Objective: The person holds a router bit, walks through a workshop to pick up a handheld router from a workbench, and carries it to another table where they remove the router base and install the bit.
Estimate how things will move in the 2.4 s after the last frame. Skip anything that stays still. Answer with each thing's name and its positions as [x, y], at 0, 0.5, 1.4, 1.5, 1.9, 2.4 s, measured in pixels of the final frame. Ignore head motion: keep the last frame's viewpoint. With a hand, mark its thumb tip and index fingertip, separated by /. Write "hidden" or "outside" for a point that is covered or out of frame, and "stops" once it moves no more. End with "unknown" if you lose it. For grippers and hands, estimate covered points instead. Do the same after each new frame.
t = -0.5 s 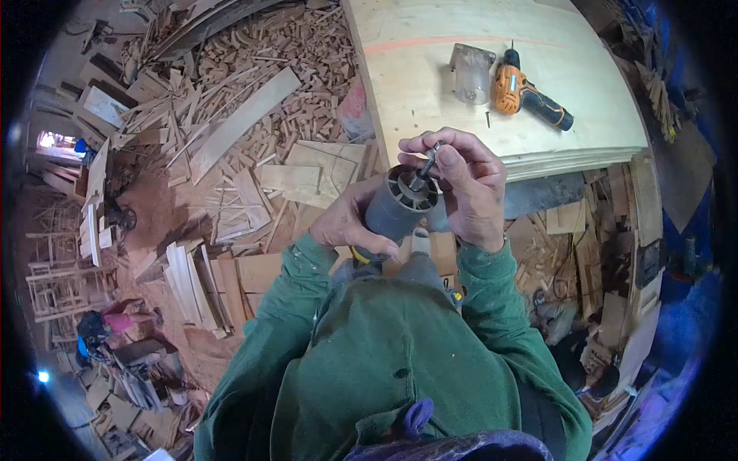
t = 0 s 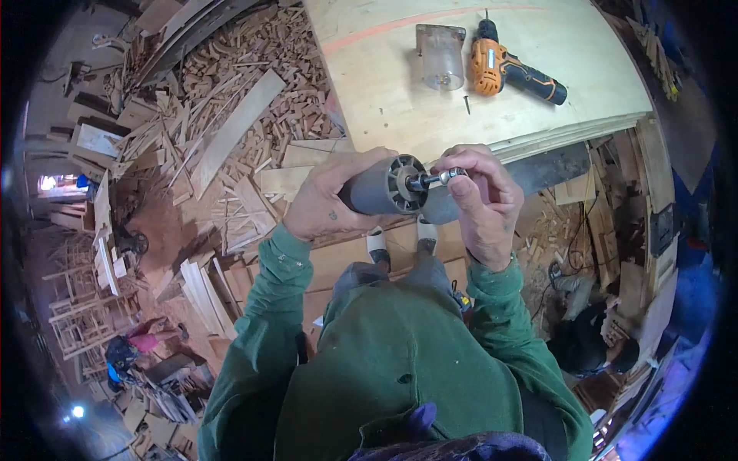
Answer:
gray handheld router motor: [378, 188] [398, 177] [403, 142] [402, 142] [392, 135] [395, 137]
metal router bit: [445, 177] [472, 177] [451, 149] [449, 149] [449, 150] hidden
left hand: [382, 219]/[390, 155] [391, 206]/[409, 148] [392, 163]/[426, 121] [390, 161]/[424, 121] [422, 162]/[445, 125] [437, 170]/[446, 143]
right hand: [447, 183]/[447, 162] [481, 185]/[485, 165] [454, 147]/[449, 153] [451, 147]/[447, 152] [452, 144]/[447, 151] [451, 148]/[447, 159]

